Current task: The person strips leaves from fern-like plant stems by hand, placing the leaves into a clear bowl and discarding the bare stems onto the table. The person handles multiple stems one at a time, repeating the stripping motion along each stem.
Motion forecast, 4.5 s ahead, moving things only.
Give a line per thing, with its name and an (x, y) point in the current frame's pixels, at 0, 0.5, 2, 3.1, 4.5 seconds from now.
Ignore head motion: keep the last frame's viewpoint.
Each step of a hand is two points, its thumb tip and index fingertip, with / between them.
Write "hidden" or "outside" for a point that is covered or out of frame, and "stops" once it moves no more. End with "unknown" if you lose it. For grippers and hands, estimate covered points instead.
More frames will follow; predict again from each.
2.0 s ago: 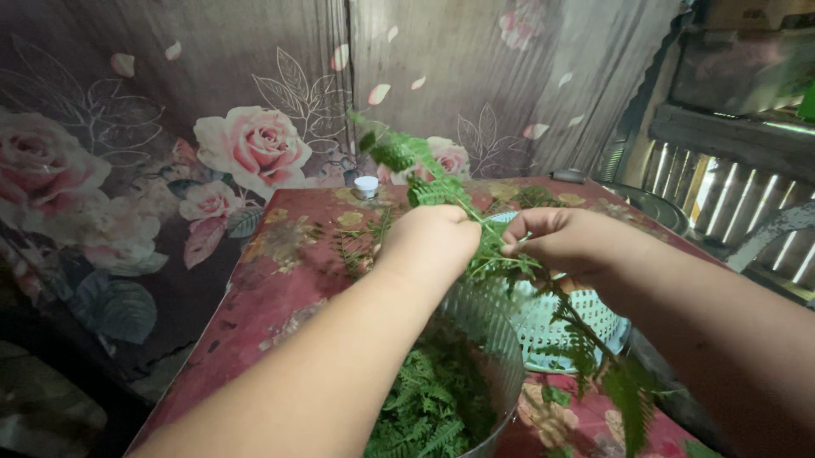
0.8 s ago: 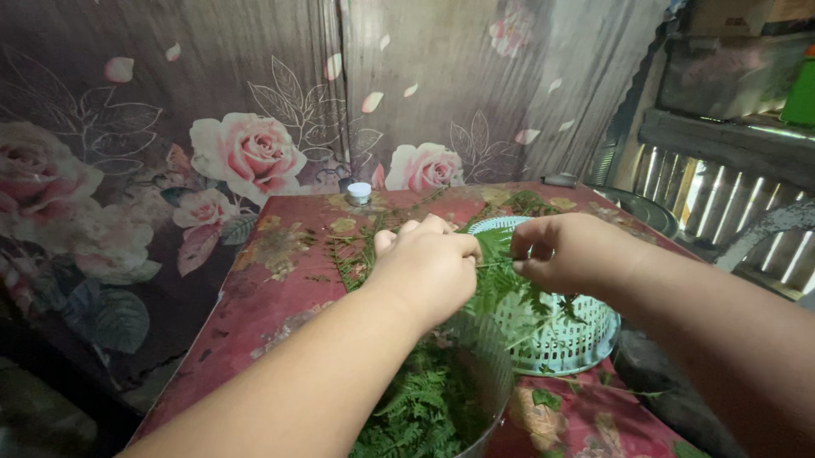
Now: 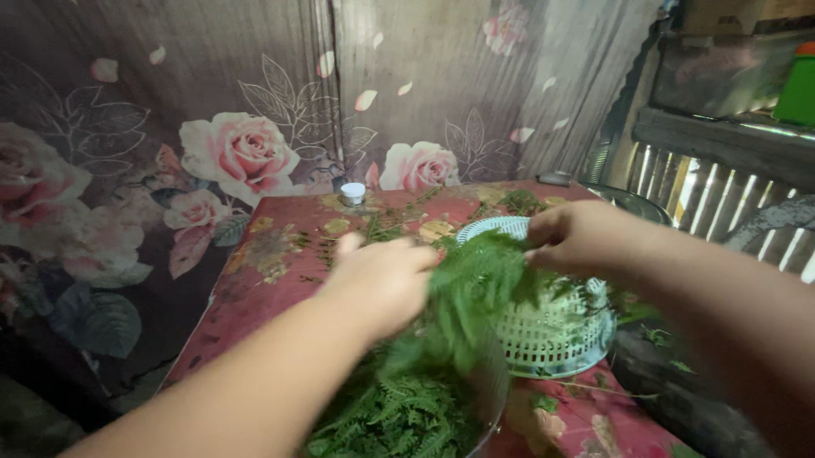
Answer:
green fern frond: (503, 277) (510, 272) (522, 275) (508, 280) (539, 289)
left hand: (421, 275)/(429, 274) (432, 302)/(432, 305) (448, 291)/(452, 289) (429, 279)/(428, 282) (383, 320)/(387, 320)
right hand: (527, 264)/(530, 254) (537, 270)/(537, 260) (530, 284)/(535, 280) (488, 271)/(494, 271) (520, 235)/(519, 248)

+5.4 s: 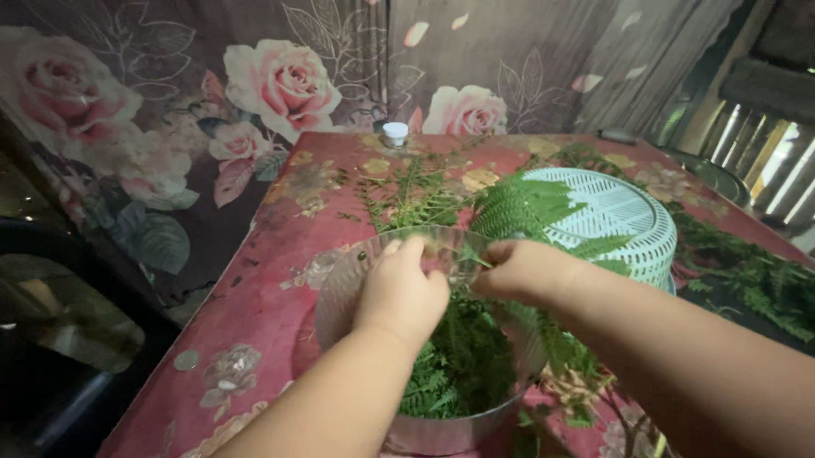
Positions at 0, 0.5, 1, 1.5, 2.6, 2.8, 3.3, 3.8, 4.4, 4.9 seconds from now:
green fern frond: (525, 235) (538, 241) (532, 268) (530, 261) (522, 210) (516, 222) (539, 256) (529, 257) (564, 236) (549, 245)
left hand: (433, 269)/(431, 247) (465, 253)/(465, 256) (417, 221)/(425, 232) (417, 162)/(435, 170) (505, 200)/(508, 212) (513, 207)/(513, 219) (519, 224)/(517, 235) (499, 226)/(494, 236) (470, 239)/(467, 243) (501, 191)/(486, 166)
right hand: (483, 286)/(485, 276) (472, 299)/(486, 289) (527, 285)/(539, 272) (541, 262)/(543, 272) (533, 211)/(535, 202) (524, 205)/(521, 192) (524, 216)/(516, 220) (516, 231)/(508, 223) (570, 205)/(566, 204) (549, 215)/(548, 212)

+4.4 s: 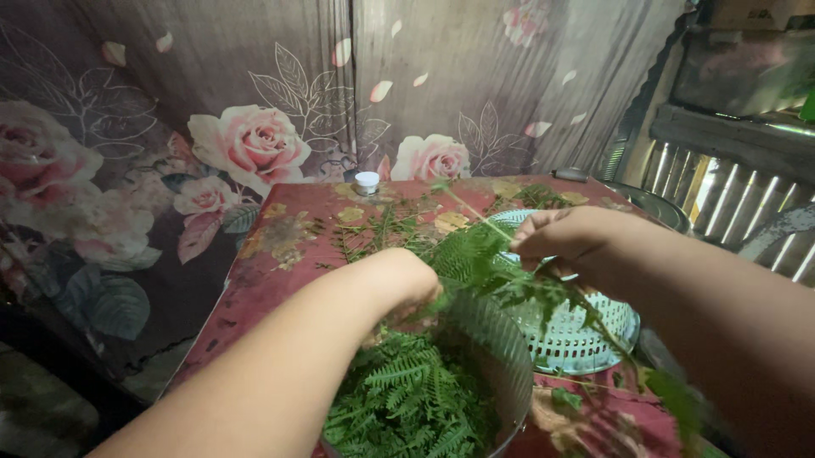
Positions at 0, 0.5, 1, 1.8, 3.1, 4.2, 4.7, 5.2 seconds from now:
green fern frond: (525, 280) (512, 289) (506, 294) (509, 307) (512, 284) (510, 247) (528, 255) (512, 237)
left hand: (440, 286)/(437, 290) (465, 240)/(449, 217) (461, 260)/(465, 266) (476, 274)/(475, 283) (508, 253)/(516, 260) (447, 207)/(464, 216) (490, 221)/(491, 229) (480, 242)/(482, 253)
right hand: (526, 250)/(523, 250) (508, 261)/(507, 258) (498, 264)/(498, 264) (479, 259)/(478, 265) (477, 209)/(474, 205) (501, 221)/(508, 230) (500, 221)/(504, 232) (502, 226)/(502, 224)

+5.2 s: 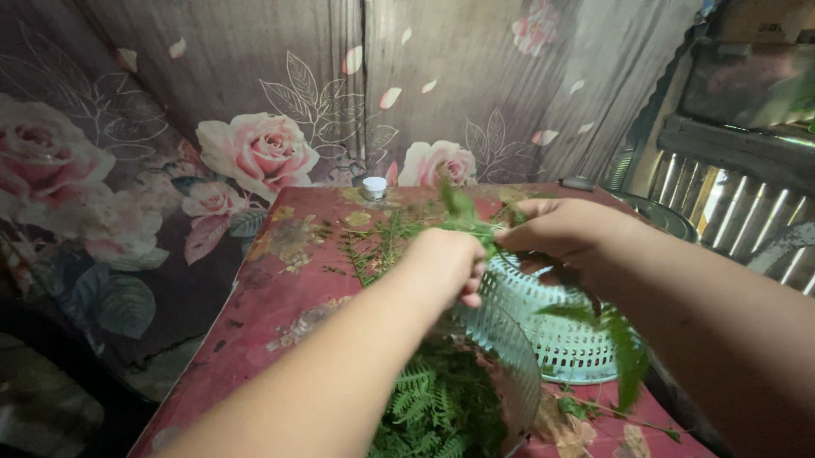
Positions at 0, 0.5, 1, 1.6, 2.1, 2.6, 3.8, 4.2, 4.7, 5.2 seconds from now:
green fern frond: (512, 248) (499, 239) (494, 253) (511, 257) (503, 249) (510, 265) (597, 237) (533, 229) (549, 190) (541, 241)
left hand: (480, 252)/(482, 263) (415, 225)/(419, 227) (465, 257)/(461, 251) (386, 233)/(391, 237) (439, 267)/(434, 276) (473, 249)/(472, 262) (483, 210)/(482, 208) (477, 223)/(476, 232) (520, 216)/(522, 221) (500, 224)/(505, 227)
right hand: (501, 237)/(502, 235) (518, 260)/(523, 241) (509, 270)/(509, 255) (536, 257)/(540, 246) (518, 246)/(533, 246) (508, 248)/(529, 254) (615, 211)/(609, 218) (663, 76)/(632, 112) (542, 202)/(538, 216) (549, 206)/(550, 216)

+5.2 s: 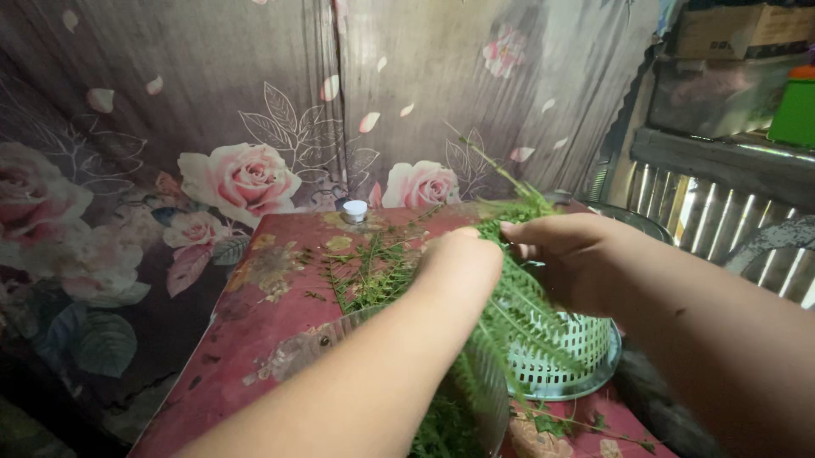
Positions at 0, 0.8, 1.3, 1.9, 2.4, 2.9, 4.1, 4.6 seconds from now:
green fern frond: (512, 261) (504, 243) (476, 309) (494, 335) (525, 345) (502, 328) (474, 282) (475, 284)
left hand: (472, 246)/(478, 249) (471, 273)/(475, 265) (439, 291)/(430, 281) (349, 366)/(344, 339) (405, 414)/(389, 367) (398, 346)/(404, 326) (441, 314)/(429, 319) (431, 331)/(438, 324)
right hand: (516, 227)/(518, 236) (500, 245)/(484, 256) (470, 296)/(467, 293) (491, 342)/(492, 332) (528, 336)/(531, 340) (497, 339)/(500, 336) (481, 264)/(472, 274) (449, 298)/(438, 310)

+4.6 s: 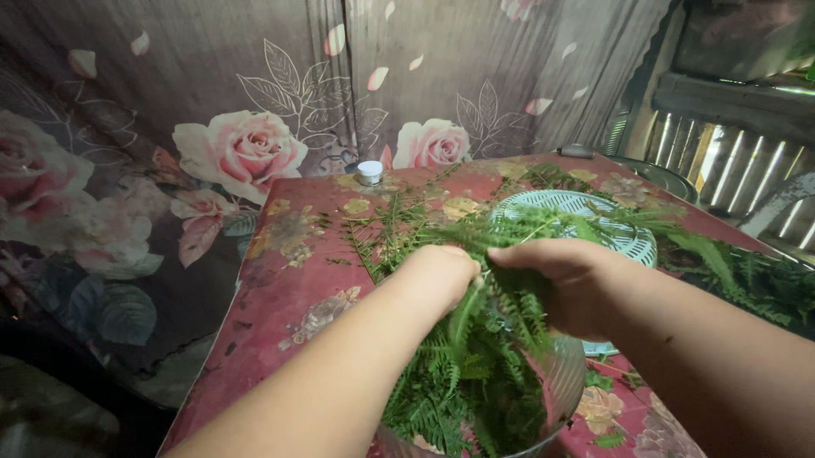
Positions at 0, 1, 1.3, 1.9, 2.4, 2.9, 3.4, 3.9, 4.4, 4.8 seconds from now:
green fern frond: (516, 239) (534, 218) (516, 227) (511, 228) (509, 218) (509, 227) (546, 202) (522, 224) (517, 232) (519, 232)
left hand: (467, 288)/(472, 280) (459, 293)/(456, 299) (490, 256)/(490, 265) (486, 264)/(490, 276) (485, 262)/(492, 271) (481, 270)/(482, 280) (442, 279)/(447, 288) (492, 250)/(488, 244) (472, 257)/(472, 264) (488, 252)/(493, 258)
right hand: (498, 252)/(484, 265) (525, 228)/(517, 239) (501, 232)/(493, 245) (493, 240)/(490, 249) (502, 237)/(499, 244) (490, 249)/(487, 261) (530, 218)/(533, 218) (502, 264)/(509, 274) (511, 254)/(520, 262) (504, 244)/(512, 261)

